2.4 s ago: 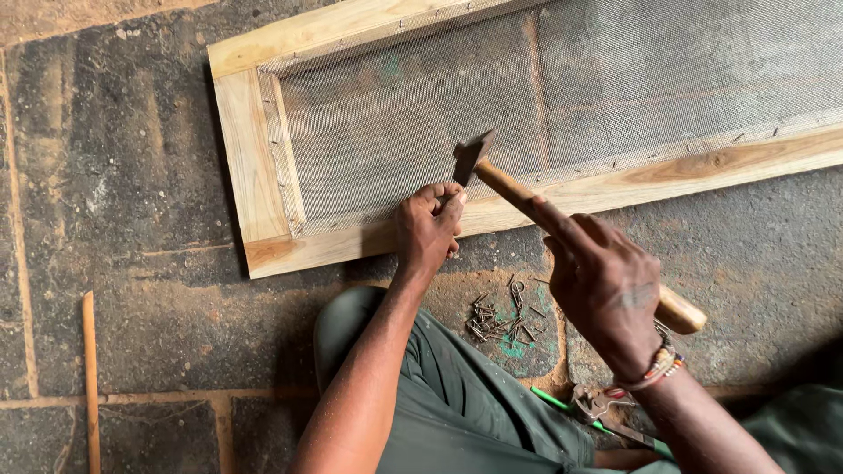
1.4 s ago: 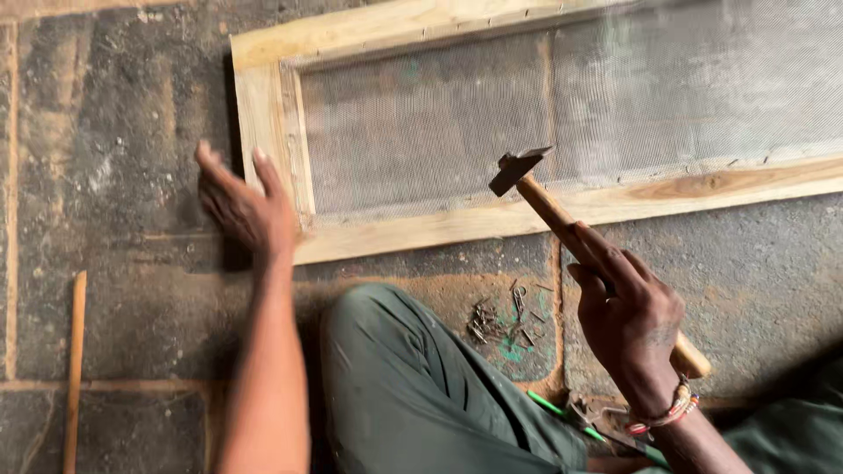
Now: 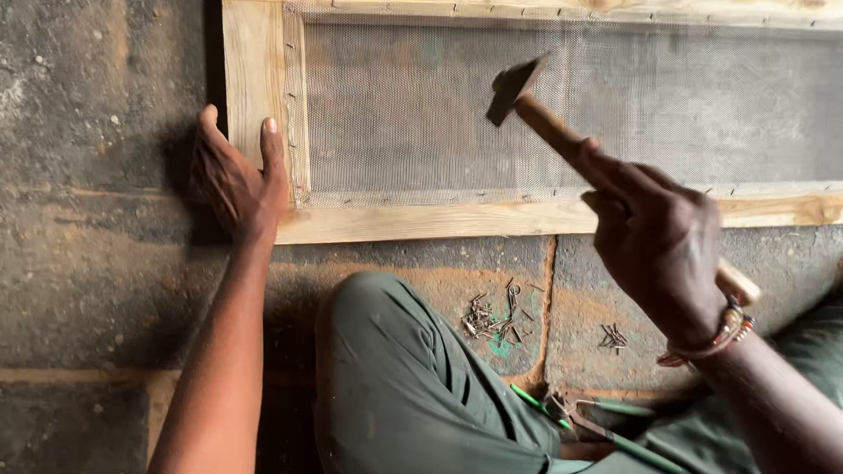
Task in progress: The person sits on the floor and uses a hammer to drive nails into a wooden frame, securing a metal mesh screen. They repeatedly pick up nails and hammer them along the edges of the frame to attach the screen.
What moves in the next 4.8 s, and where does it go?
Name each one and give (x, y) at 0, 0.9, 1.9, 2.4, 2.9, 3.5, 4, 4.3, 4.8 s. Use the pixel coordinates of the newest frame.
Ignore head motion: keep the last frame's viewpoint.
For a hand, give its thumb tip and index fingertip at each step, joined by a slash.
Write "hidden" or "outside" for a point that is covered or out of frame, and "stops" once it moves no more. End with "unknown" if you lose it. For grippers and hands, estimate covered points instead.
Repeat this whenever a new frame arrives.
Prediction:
hammer with wooden handle: (599, 171) (552, 251) (673, 371) stops
wooden frame with mesh screen: (553, 112) (561, 109) (598, 107) (583, 130) stops
left hand: (269, 122)/(208, 104) (270, 123)/(206, 105) (337, 134)/(292, 118) (493, 288)/(492, 293) (484, 298)/(481, 298) (476, 318)/(491, 311) (480, 318)/(490, 313) (492, 323)/(500, 314) (492, 303)/(495, 298)
right hand: (594, 203)/(576, 169) (568, 270)/(567, 250) (667, 384)/(678, 360) (658, 384)/(671, 359) stops

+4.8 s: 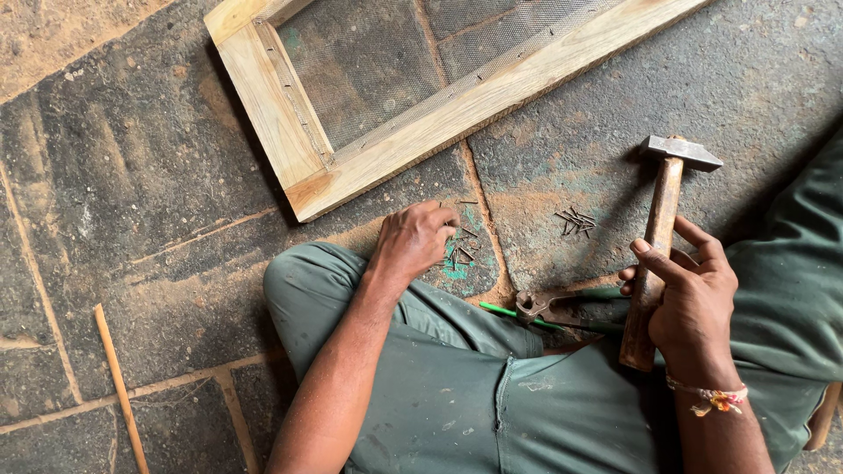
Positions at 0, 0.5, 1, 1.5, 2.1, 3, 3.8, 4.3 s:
hammer with wooden handle: (659, 238) (661, 238) (660, 241) (663, 244) (540, 73) (530, 39) (537, 65) (531, 53)
small metal nail: hidden hidden hidden (406, 102) (397, 86) hidden (408, 103) (401, 88)
left hand: (453, 233)/(455, 227) (446, 235)/(453, 227) (407, 133)/(406, 136) (418, 102)/(418, 98) (423, 101)/(404, 82) (428, 110)/(424, 99) (428, 106)/(421, 107) (425, 101)/(405, 88)
right hand: (642, 247)/(669, 219) (644, 247)/(672, 219) (644, 248)/(671, 219) (650, 252)/(679, 228) (533, 98)/(530, 53) (522, 59)/(511, 28) (525, 89)/(516, 45) (510, 64)/(495, 49)

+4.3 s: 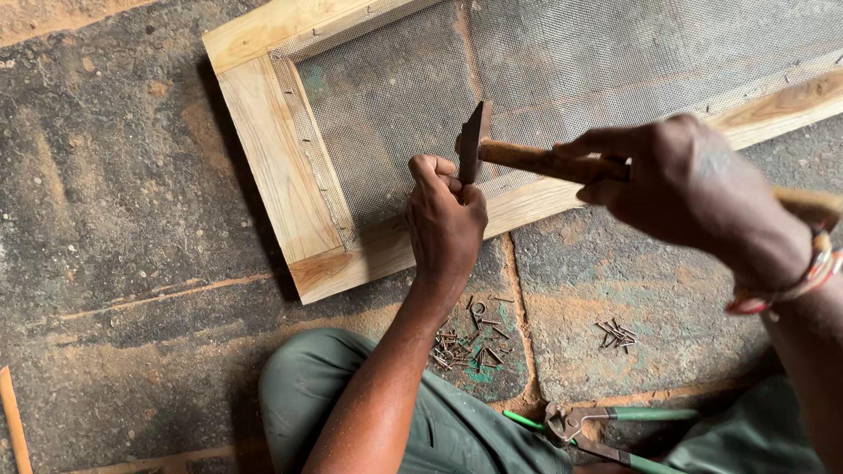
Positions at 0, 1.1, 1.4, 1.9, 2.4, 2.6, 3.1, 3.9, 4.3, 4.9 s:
hammer with wooden handle: (613, 171) (615, 206) (587, 236) (605, 243) (574, 248) (595, 222) (596, 222) (609, 169) (592, 242) (587, 241)
left hand: (467, 184)/(449, 170) (469, 192)/(464, 192) (466, 195)/(461, 191) (299, 150)/(271, 143) (268, 144)/(210, 127) (269, 144)/(217, 130) (272, 145)/(222, 130) stops
right hand: (586, 178)/(567, 154) (596, 220)/(589, 182) (574, 241)/(567, 215) (591, 257)/(604, 220) (568, 253)/(566, 222) (579, 249)/(585, 222) (573, 244)/(574, 207) (588, 202)/(576, 169) (576, 243)/(563, 205) (579, 261)/(585, 240)

